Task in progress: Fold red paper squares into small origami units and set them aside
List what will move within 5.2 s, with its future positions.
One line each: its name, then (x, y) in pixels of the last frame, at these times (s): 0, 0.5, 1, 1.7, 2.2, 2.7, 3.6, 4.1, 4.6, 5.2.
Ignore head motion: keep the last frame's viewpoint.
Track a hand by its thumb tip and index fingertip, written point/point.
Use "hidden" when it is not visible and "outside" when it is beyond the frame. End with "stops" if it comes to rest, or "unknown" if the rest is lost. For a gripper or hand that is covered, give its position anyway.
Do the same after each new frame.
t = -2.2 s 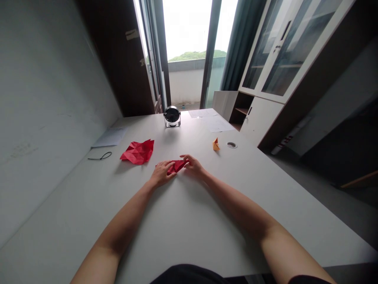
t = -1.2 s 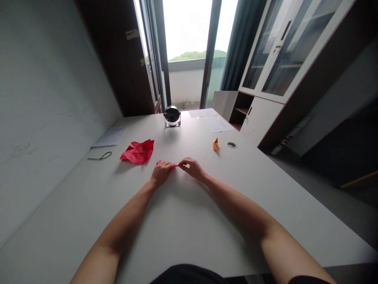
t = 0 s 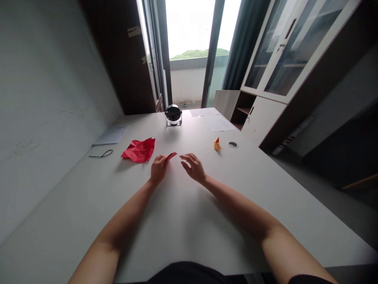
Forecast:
red folded origami paper: (169, 158) (171, 159) (172, 161) (172, 162) (175, 162) (176, 162) (172, 158) (173, 158) (179, 164) (178, 169)
left hand: (168, 160)/(170, 160) (165, 156)/(170, 155) (169, 159)/(170, 161) (172, 161)/(174, 162) (174, 161)/(178, 164) (175, 164)/(175, 168) (173, 162)/(174, 165) (175, 163)/(174, 169) (178, 166)/(176, 172) (178, 168)/(179, 171)

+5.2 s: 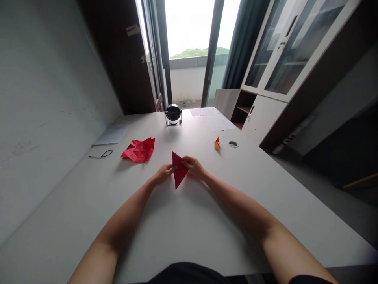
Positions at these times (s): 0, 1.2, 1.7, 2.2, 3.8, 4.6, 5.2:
left hand: (178, 167)/(179, 171) (179, 170)/(183, 171) (178, 168)/(182, 169) (174, 162)/(178, 162) (171, 160)/(177, 164) (178, 167)/(177, 172) (180, 170)/(179, 173)
right hand: (182, 162)/(181, 163) (184, 159)/(186, 164) (183, 160)/(185, 164) (183, 160)/(185, 166) (181, 161)/(184, 167) (181, 162)/(184, 165) (178, 169)/(181, 168)

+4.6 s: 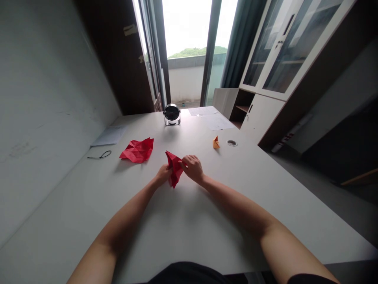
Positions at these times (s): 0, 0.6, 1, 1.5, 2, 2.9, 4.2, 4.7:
red folded origami paper: (174, 168) (176, 171) (177, 170) (178, 168) (176, 167) (177, 166) (175, 161) (173, 160)
left hand: (177, 167)/(176, 172) (179, 170)/(178, 173) (175, 166)/(175, 170) (173, 166)/(174, 168) (171, 164)/(171, 159) (174, 167)/(176, 158) (168, 159)/(173, 157) (167, 157)/(173, 157)
right hand: (180, 162)/(183, 165) (177, 169)/(180, 168) (182, 165)/(181, 165) (180, 166)/(181, 164) (183, 164)/(180, 162) (186, 163)/(181, 159) stops

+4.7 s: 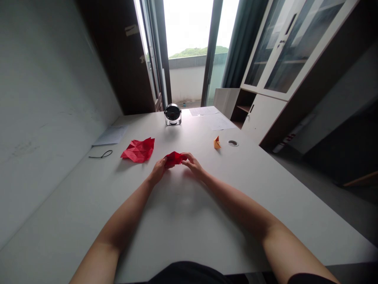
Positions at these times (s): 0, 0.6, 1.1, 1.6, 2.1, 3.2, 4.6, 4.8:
left hand: (167, 157)/(173, 157) (170, 160)/(175, 158) (177, 169)/(174, 156) (177, 168)/(173, 157) (174, 165)/(175, 161) unknown
right hand: (183, 161)/(180, 157) (182, 161)/(180, 159) (182, 162)/(180, 160) (179, 167)/(177, 161) (180, 173)/(177, 158) (185, 163)/(180, 159) (177, 170)/(174, 168) (177, 168)/(175, 167)

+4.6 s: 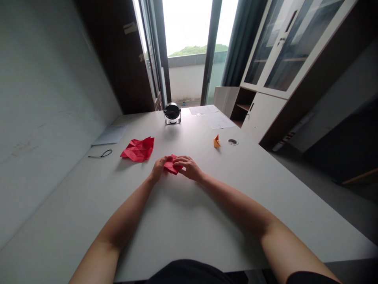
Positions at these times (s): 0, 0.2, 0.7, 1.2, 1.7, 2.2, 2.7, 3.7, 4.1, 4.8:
red folded origami paper: (171, 165) (172, 166) (178, 168) (178, 170) (177, 177) (175, 171) (175, 171) (181, 171) (174, 160) (178, 159)
left hand: (167, 157)/(173, 158) (169, 158)/(173, 158) (174, 163)/(176, 161) (175, 166)/(176, 157) (175, 165)/(176, 167) (170, 160)/(171, 163) (171, 160)/(172, 163) (176, 166)/(177, 167) (168, 159)/(169, 159) (171, 161)/(172, 161)
right hand: (177, 169)/(173, 167) (177, 167)/(174, 166) (180, 161)/(181, 163) (182, 161)/(182, 159) (177, 166)/(180, 170) (179, 163)/(182, 167) (180, 162)/(183, 166) (183, 158)/(185, 163) (182, 161)/(179, 157) (184, 157)/(180, 159)

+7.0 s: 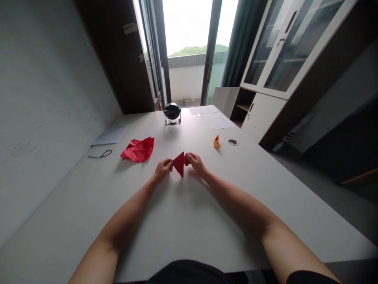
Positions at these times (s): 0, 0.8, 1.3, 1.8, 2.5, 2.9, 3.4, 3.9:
right hand: (187, 154)/(186, 161) (182, 160)/(179, 162) (181, 161)/(179, 163) (181, 161)/(178, 164) (180, 166)/(181, 166) (181, 168)/(180, 166) (182, 167)/(181, 168) (180, 167)/(178, 167)

